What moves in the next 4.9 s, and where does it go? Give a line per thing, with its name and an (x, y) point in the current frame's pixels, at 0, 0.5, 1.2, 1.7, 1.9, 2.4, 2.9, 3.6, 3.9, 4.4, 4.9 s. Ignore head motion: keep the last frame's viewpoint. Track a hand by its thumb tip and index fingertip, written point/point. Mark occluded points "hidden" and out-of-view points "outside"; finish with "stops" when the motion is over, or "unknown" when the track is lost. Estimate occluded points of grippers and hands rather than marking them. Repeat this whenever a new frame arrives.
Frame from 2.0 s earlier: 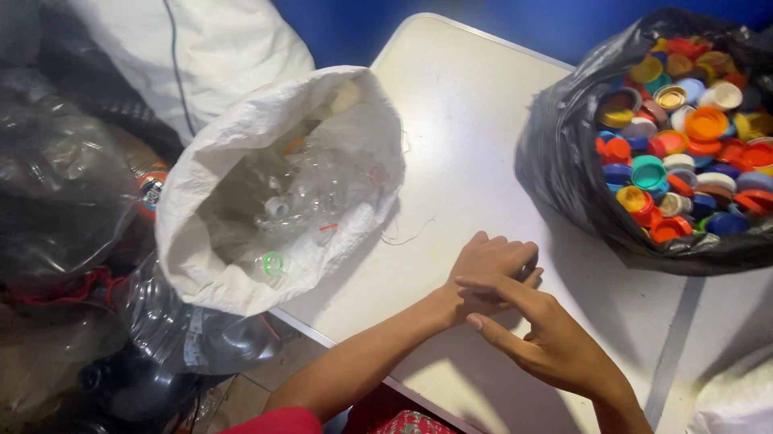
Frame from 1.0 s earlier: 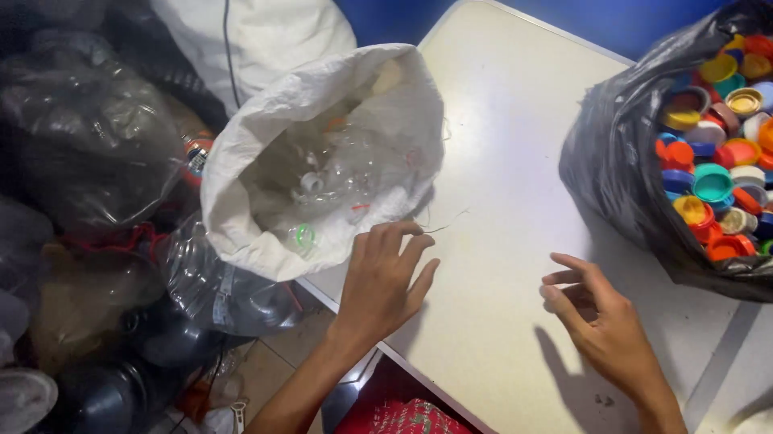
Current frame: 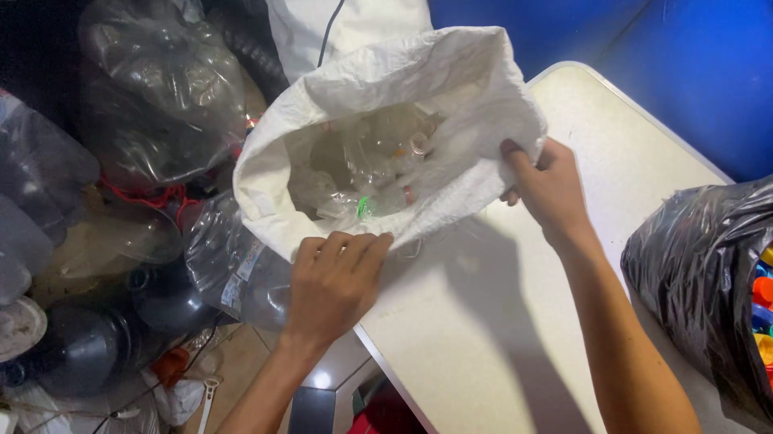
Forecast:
white woven sack of uncapped bottles: (386, 147) (414, 179) (468, 225) stops
clear plastic bottle with blue neck ring: hidden hidden hidden hidden outside outside outside (766, 409) (749, 391) outside outside
left hand: (370, 255)/(382, 233) (414, 287)/(434, 261) (611, 419)/(622, 408) outside outside outside outside (719, 374)/(710, 355) (739, 374)/(708, 382) outside/(752, 424) outside/(753, 421)
right hand: (505, 143)/(496, 154) (545, 194)/(557, 185) outside/(714, 411) outside outside outside outside outside/(770, 424) outside outside outside

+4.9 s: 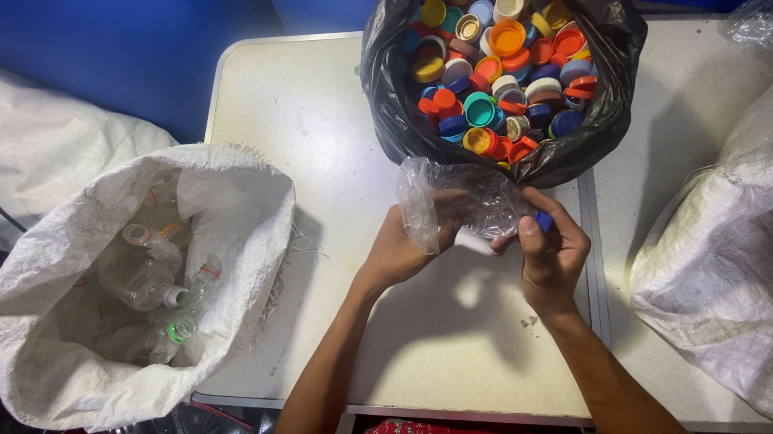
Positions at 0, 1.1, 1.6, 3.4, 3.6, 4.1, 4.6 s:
clear plastic bottle with blue neck ring: (461, 205) (484, 207) (431, 310) (413, 305) (413, 304) (422, 271) (428, 285)
dark blue bottle cap: (543, 222) (564, 214) (485, 242) (678, 224) (464, 55) stops
left hand: (457, 226)/(462, 195) (415, 200)/(442, 213) (440, 219)/(476, 247) (444, 245)/(481, 268) (444, 242)/(482, 263) (412, 215)/(459, 208) (424, 251)/(456, 234)
right hand: (521, 223)/(516, 194) (554, 212)/(544, 199) (480, 269)/(469, 233) (625, 272)/(685, 247) (542, 194)/(608, 133) (452, 261)/(464, 210) (432, 314)/(399, 287)

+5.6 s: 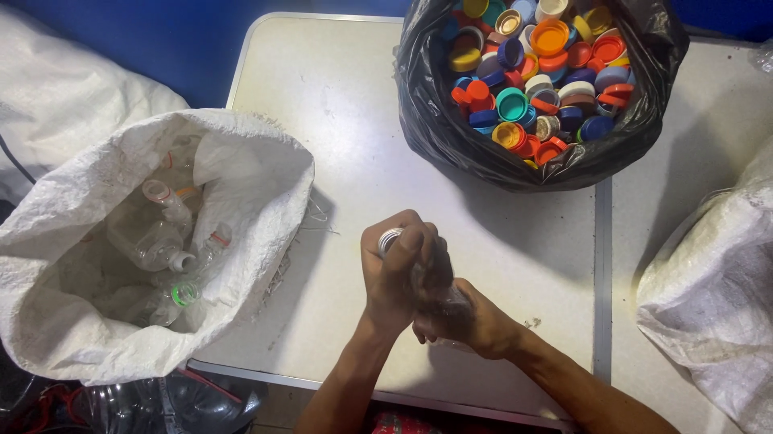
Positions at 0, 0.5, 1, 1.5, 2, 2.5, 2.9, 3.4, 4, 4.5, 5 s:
clear plastic bottle with blue neck ring: (429, 283) (424, 299) (447, 289) (430, 315) (451, 288) (469, 290) (451, 265) (402, 266) (412, 298) (441, 304) (417, 272)
left hand: (409, 223)/(416, 258) (458, 277)/(446, 296) (457, 262)/(455, 278) (441, 304)/(422, 309) (498, 302)/(455, 299) (521, 302)/(473, 307) (505, 280)/(479, 279) (427, 225)/(419, 266) (402, 329)/(448, 289) (490, 329)/(463, 329) (460, 244)/(460, 276)
right hand: (425, 328)/(418, 323) (408, 356)/(397, 343) (412, 340)/(405, 289) (416, 350)/(410, 323) (427, 327)/(429, 312) (435, 317)/(437, 313) (428, 308)/(429, 297) (427, 278)/(440, 275) (423, 337)/(430, 323) (415, 339)/(421, 335) (431, 258)/(447, 234)

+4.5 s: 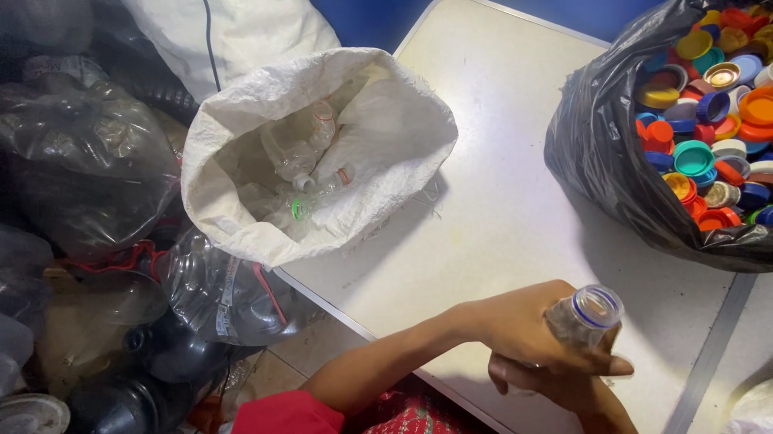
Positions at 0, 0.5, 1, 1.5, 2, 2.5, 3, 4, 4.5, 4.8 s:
clear plastic bottle with blue neck ring: (568, 332) (564, 290) (466, 213) (264, 175) (284, 188) (320, 192) (333, 183) stops
crumpled clear bottle with orange neck ring: hidden hidden hidden hidden hidden hidden outside outside outside (741, 331)
left hand: (620, 379)/(575, 367) (625, 283)/(601, 314) (521, 235)/(498, 192) (307, 190)/(285, 141) (273, 195)/(278, 174) (316, 217)/(299, 176) (476, 222)/(472, 214) (600, 338)/(624, 333) (595, 329)/(620, 314) (608, 336)/(625, 276)
right hand: (493, 356)/(500, 354) (545, 286)/(573, 270) (532, 307)/(559, 250) (527, 292)/(549, 254) (520, 294)/(533, 259) (511, 305)/(515, 277) (567, 301)/(571, 286) outside outside outside

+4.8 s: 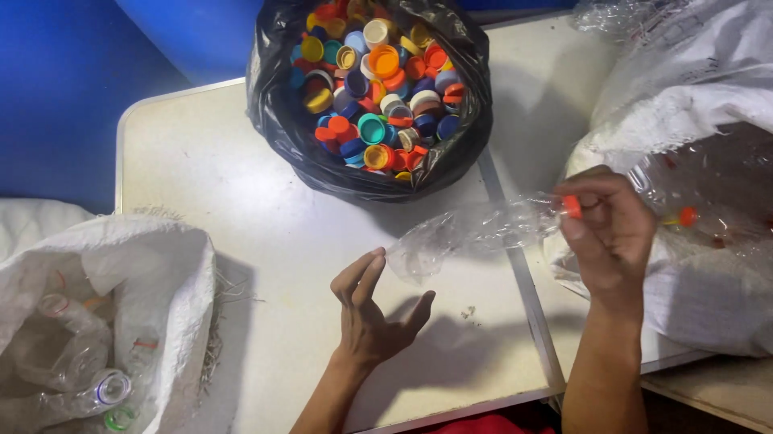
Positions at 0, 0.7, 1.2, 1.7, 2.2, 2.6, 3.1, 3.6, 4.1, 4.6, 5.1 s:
crumpled clear bottle with orange neck ring: (477, 231) (396, 267) (414, 291) (412, 298) (410, 299) (407, 264) (389, 277) (399, 306) (406, 312) (407, 316) (417, 312)
orange bottle cap: (571, 207) (418, 232) (425, 232) (433, 233) (437, 230) (428, 221) (402, 295) (411, 303) (406, 313) (403, 311) (411, 287)
left hand: (427, 294)/(380, 258) (411, 291)/(390, 242) (407, 290)/(428, 295) (398, 275)/(428, 270) (400, 272)/(427, 269) (414, 280)/(402, 259) (406, 285)/(405, 258) (419, 311)/(414, 282) (432, 318)/(420, 302) (432, 323)/(420, 309) (440, 325)/(425, 295)
right hand: (578, 217)/(581, 192) (425, 246)/(425, 229) (438, 235)/(444, 247) (449, 238)/(451, 251) (446, 221)/(455, 246) (445, 229)/(439, 223) (426, 321)/(415, 280) (428, 337)/(422, 288) (419, 345)/(420, 298) (425, 339)/(411, 297) (413, 311)/(426, 272)

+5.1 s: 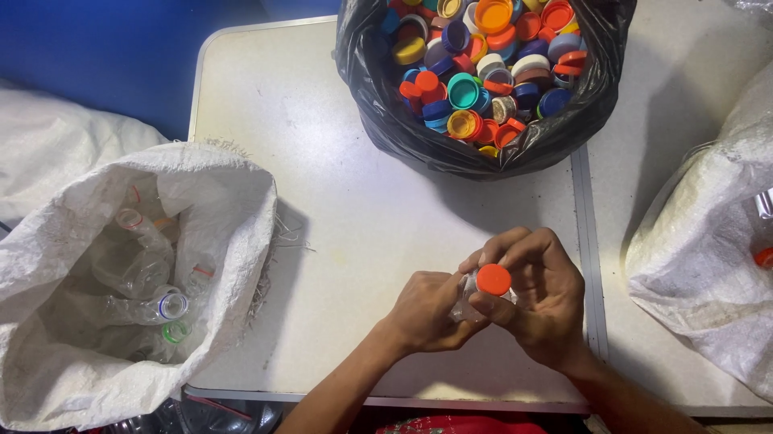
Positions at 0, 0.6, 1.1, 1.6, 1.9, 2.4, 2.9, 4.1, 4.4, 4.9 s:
crumpled clear bottle with orange neck ring: (473, 301) (480, 294) (495, 289) (492, 293) (436, 260) (425, 299) (409, 314) (441, 314) (436, 317) (436, 327)
left hand: (488, 317)/(479, 283) (491, 317)/(472, 292) (497, 321)/(473, 299) (497, 324)/(475, 300) (443, 277)/(458, 248) (427, 293)/(450, 252) (412, 316)/(393, 321) (396, 299)/(432, 305) (406, 288)/(444, 305) (390, 258)/(425, 304)
right hand: (477, 301)/(497, 262) (517, 281)/(484, 252) (556, 284)/(702, 296) (513, 229)/(731, 225) (474, 283)/(527, 194) (419, 359)/(416, 363) (420, 354)/(440, 343) (466, 306)/(437, 327) (459, 357)/(455, 350) (455, 386)/(442, 372)

